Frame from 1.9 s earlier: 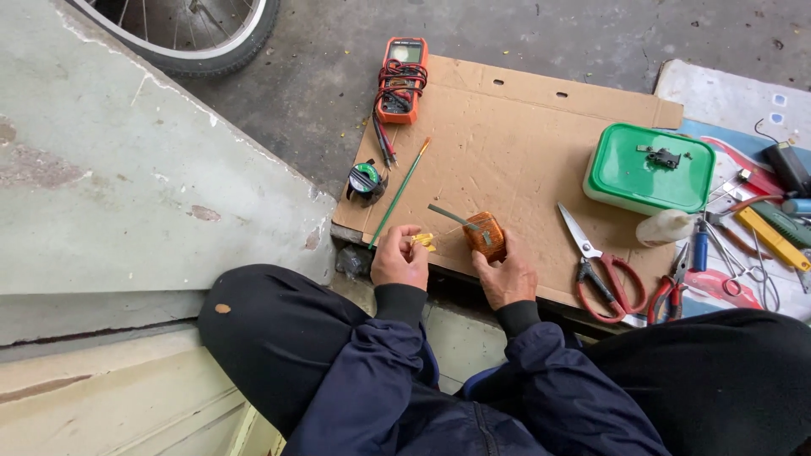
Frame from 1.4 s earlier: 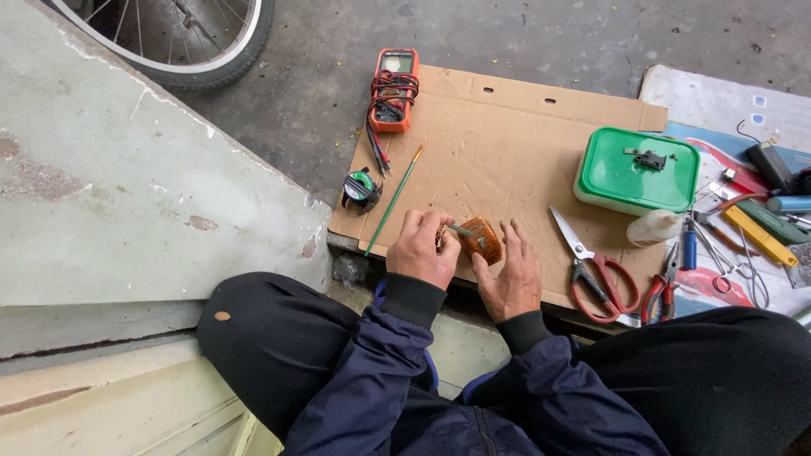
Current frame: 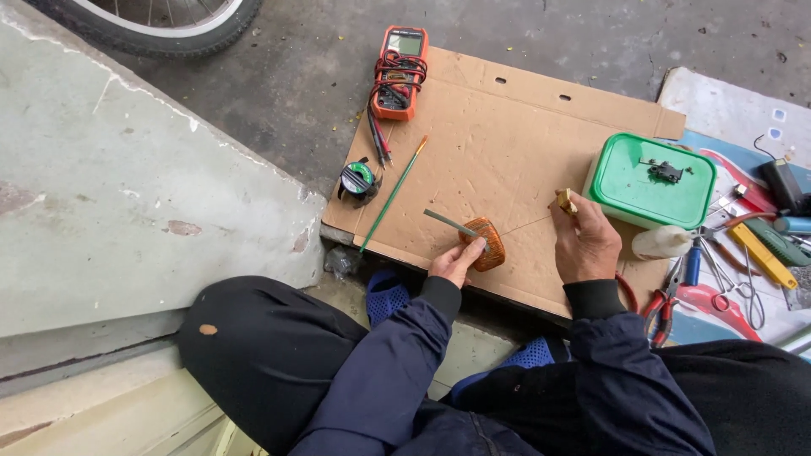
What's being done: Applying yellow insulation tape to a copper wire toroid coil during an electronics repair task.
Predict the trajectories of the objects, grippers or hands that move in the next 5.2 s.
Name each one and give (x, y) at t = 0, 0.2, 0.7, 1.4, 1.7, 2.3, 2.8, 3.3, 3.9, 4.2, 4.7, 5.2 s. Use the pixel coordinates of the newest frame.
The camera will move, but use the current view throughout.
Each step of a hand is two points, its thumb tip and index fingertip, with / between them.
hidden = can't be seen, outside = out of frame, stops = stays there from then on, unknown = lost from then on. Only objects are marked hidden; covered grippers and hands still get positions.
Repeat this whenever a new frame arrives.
copper toroid coil with metal strip: (484, 244) (486, 245) (485, 246) (487, 248) (484, 246) (482, 251) (488, 250) (489, 249) (489, 245) (491, 242) (492, 241) (500, 251)
yellow wire winding shuttle: (565, 201) (558, 206) (559, 226) (522, 230) (518, 232) (506, 236) hidden hidden (416, 258) (421, 266) (435, 263) (477, 242)
left hand: (486, 243)/(471, 244) (489, 245)/(478, 247) (490, 243)/(482, 249) (473, 259)/(466, 247) (479, 253)/(476, 248) (474, 257)/(466, 254) (476, 255)/(468, 252) (471, 257)/(462, 252) (412, 275)/(403, 263) (410, 283)/(405, 266) (426, 283)/(422, 260) (463, 258)/(454, 236)
right hand: (558, 208)/(563, 193) (551, 212)/(555, 195) (558, 218)/(566, 214) (514, 226)/(525, 224) (504, 233)/(518, 232) (497, 246)/(509, 244) (504, 235)/(505, 237) (484, 279)/(513, 234) (478, 265)/(510, 233) (479, 264)/(511, 233) (481, 266)/(509, 237) (496, 265)/(529, 220)

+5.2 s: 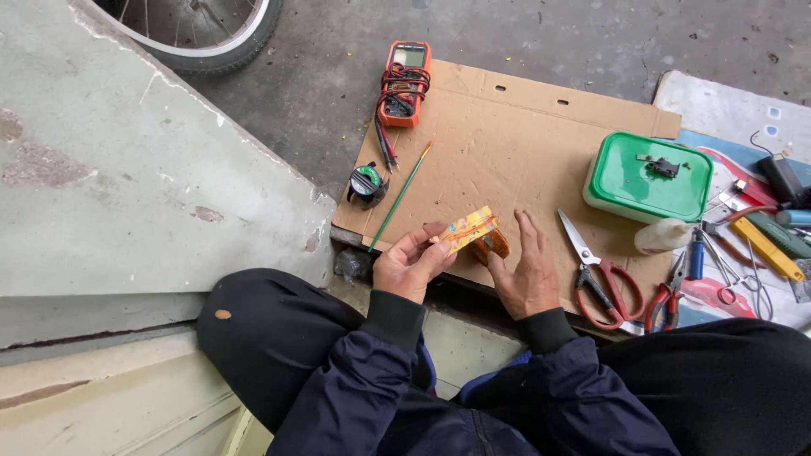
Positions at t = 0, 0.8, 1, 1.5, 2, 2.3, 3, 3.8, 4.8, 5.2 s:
copper toroid coil with metal strip: (490, 243) (484, 237) (484, 237) (476, 233) (472, 220) (475, 225) (465, 247) (466, 245) (470, 232) (472, 242)
yellow wire winding shuttle: (465, 231) (539, 175) (566, 173) (567, 182) (516, 236) (517, 284) (507, 254) (519, 233) (532, 239) (524, 238)
left hand: (452, 245)/(444, 226) (487, 204)/(477, 192) (467, 255)/(457, 250) (488, 237)/(468, 244) (482, 224)/(471, 231) (483, 220)/(474, 225) (488, 236)/(471, 237) (495, 256)/(461, 250) (497, 247)/(471, 248) (466, 240)/(465, 242)
right hand: (487, 256)/(517, 213) (541, 185)/(537, 175) (560, 183)/(565, 183) (561, 189)/(564, 195) (527, 239)/(536, 245) (529, 287)/(536, 295) (518, 262)/(506, 257) (512, 229)/(522, 228) (540, 229)/(543, 236) (531, 226)/(539, 237)

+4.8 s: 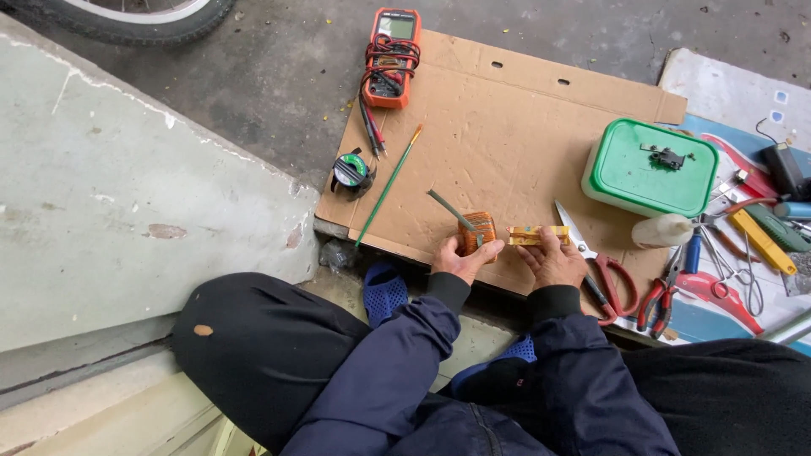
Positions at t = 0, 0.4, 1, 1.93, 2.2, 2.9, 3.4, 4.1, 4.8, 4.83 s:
yellow wire winding shuttle: (537, 236) (530, 235) (516, 232) (514, 234) (509, 236) (468, 249) (439, 247) (468, 229) (510, 211) (511, 211)
left hand: (504, 247)/(474, 245) (468, 236)/(466, 236) (468, 235)/(469, 237) (479, 237)/(470, 237) (477, 236)/(470, 236) (474, 245)/(469, 235) (425, 246)/(422, 245) (460, 219)/(453, 215) (492, 200)/(485, 196) (493, 199)/(486, 196)
right hand: (547, 226)/(549, 232) (539, 223)/(544, 233) (502, 227)/(511, 237) (498, 230)/(507, 236) (506, 225)/(513, 232) (473, 274)/(511, 234) (470, 264)/(499, 237) (472, 264)/(499, 240) (537, 223)/(540, 188) (540, 215)/(541, 190)

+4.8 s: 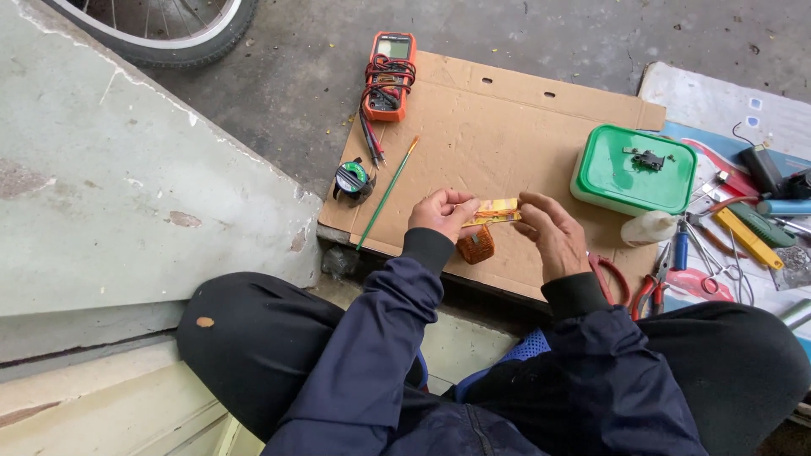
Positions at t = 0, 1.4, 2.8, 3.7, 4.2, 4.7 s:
yellow wire winding shuttle: (493, 212) (499, 225) (453, 255) (445, 247) stops
left hand: (476, 201)/(470, 199) (487, 244)/(465, 244) (464, 261)/(449, 243) (443, 258)/(434, 251) (432, 252)/(426, 241) (437, 242)/(435, 234)
right hand: (519, 214)/(520, 191) (503, 217)/(505, 205) (491, 220)/(487, 223) (489, 233)/(486, 237) (473, 233)/(480, 227) (468, 240)/(476, 229)

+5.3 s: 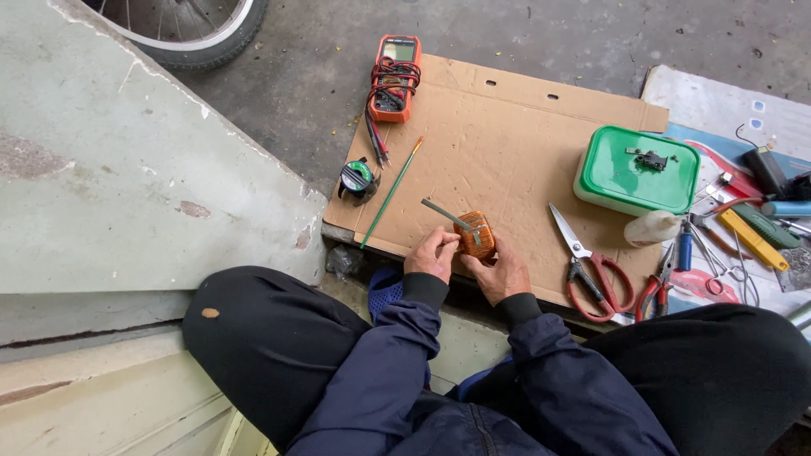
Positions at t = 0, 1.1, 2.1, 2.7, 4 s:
yellow wire winding shuttle: (454, 241) (449, 244) hidden hidden (532, 200)
left hand: (457, 243)/(458, 238) (444, 241)/(435, 234) (471, 227)/(467, 216) (499, 199)/(499, 187) (470, 229)/(456, 237)
right hand: (462, 257)/(486, 232) (460, 257)/(484, 232) (465, 253)/(487, 229) (501, 238)/(521, 204) (534, 204)/(532, 202)

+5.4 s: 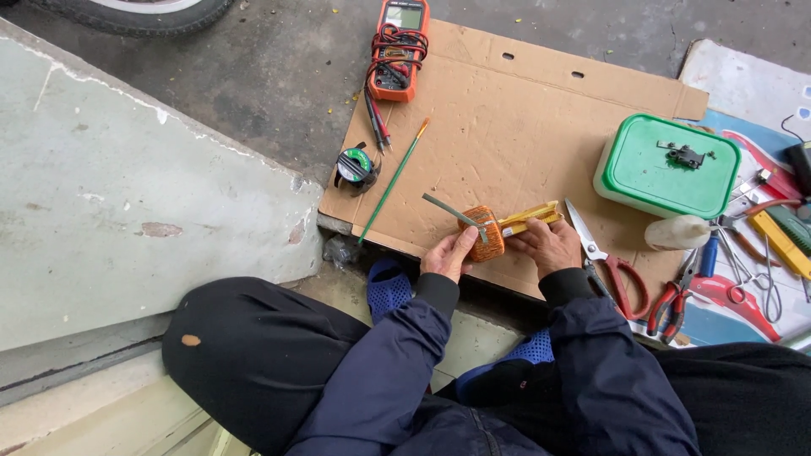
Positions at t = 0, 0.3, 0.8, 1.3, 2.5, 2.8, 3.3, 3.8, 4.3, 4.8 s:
yellow wire winding shuttle: (528, 219) (522, 220) (516, 220) (507, 220) (468, 250) (471, 246) (441, 252) (446, 267) (467, 259) (491, 233)
left hand: (479, 232)/(472, 237) (476, 241)/(470, 237) (472, 241)/(469, 234) (478, 239)/(466, 229) (466, 243)/(464, 241) (466, 245)/(463, 247) (423, 259)/(420, 258) (428, 277)/(426, 275) (442, 270)/(443, 270) (466, 243)/(463, 242)
right hand: (530, 220)/(533, 217) (520, 222)/(524, 219) (509, 226)/(520, 217) (505, 220)/(507, 209) (507, 248)/(515, 225) (471, 260)/(501, 228) (470, 260)/(501, 232) (472, 258)/(501, 232) (478, 261)/(506, 231) (539, 254)/(522, 200)

